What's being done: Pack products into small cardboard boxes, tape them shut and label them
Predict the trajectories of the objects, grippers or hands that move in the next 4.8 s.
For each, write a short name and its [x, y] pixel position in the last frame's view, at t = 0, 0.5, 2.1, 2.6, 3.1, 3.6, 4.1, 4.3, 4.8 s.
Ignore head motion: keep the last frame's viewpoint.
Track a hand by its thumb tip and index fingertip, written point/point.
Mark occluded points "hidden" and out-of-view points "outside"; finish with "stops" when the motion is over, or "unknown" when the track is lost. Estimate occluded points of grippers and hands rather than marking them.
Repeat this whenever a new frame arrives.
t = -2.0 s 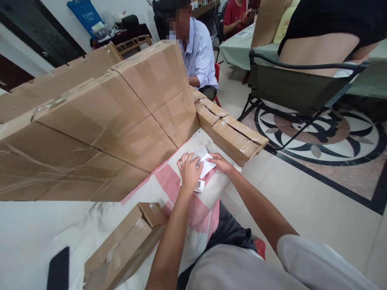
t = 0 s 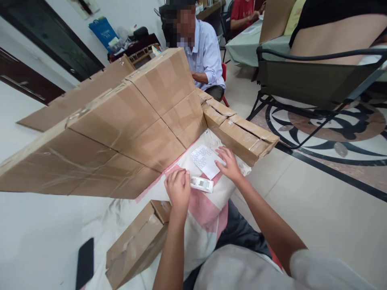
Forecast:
small taped cardboard box: [138, 243] [138, 243] [311, 180] [251, 150] [251, 150] [227, 159] [206, 147] [227, 165] [251, 147]
left hand: [188, 172]/[189, 172] [114, 244]/[112, 239] unknown
right hand: [212, 164]/[212, 152] [185, 189]/[183, 191] [329, 216]/outside [259, 169]/[288, 147] [257, 164]/[285, 144] [240, 173]/[264, 147] [215, 158]/[234, 137] [242, 177]/[262, 153] [255, 159]/[282, 140]

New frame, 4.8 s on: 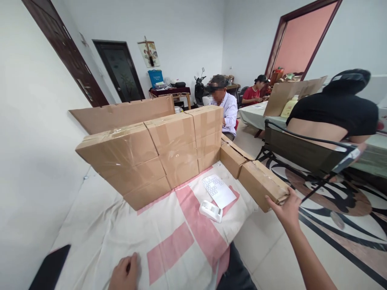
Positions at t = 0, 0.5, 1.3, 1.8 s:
small taped cardboard box: [263, 184] [252, 189] [239, 164] [237, 166]
right hand: [265, 196]/[287, 186] [256, 203]/[275, 187] [239, 172]/[256, 164] [207, 178]/[211, 169]

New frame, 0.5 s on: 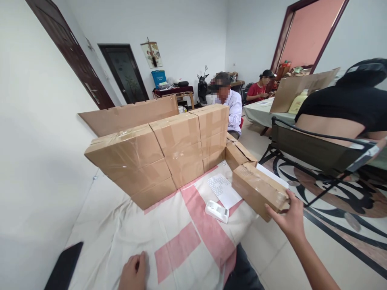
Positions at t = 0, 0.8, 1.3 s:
small taped cardboard box: [260, 190] [245, 163] [244, 166]
right hand: [264, 204]/[284, 188] [245, 172]/[263, 164] [213, 179]/[216, 169]

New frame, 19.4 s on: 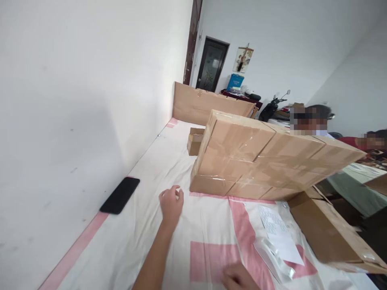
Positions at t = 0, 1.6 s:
right hand: [208, 268]/[217, 280] [178, 163]/[178, 170]

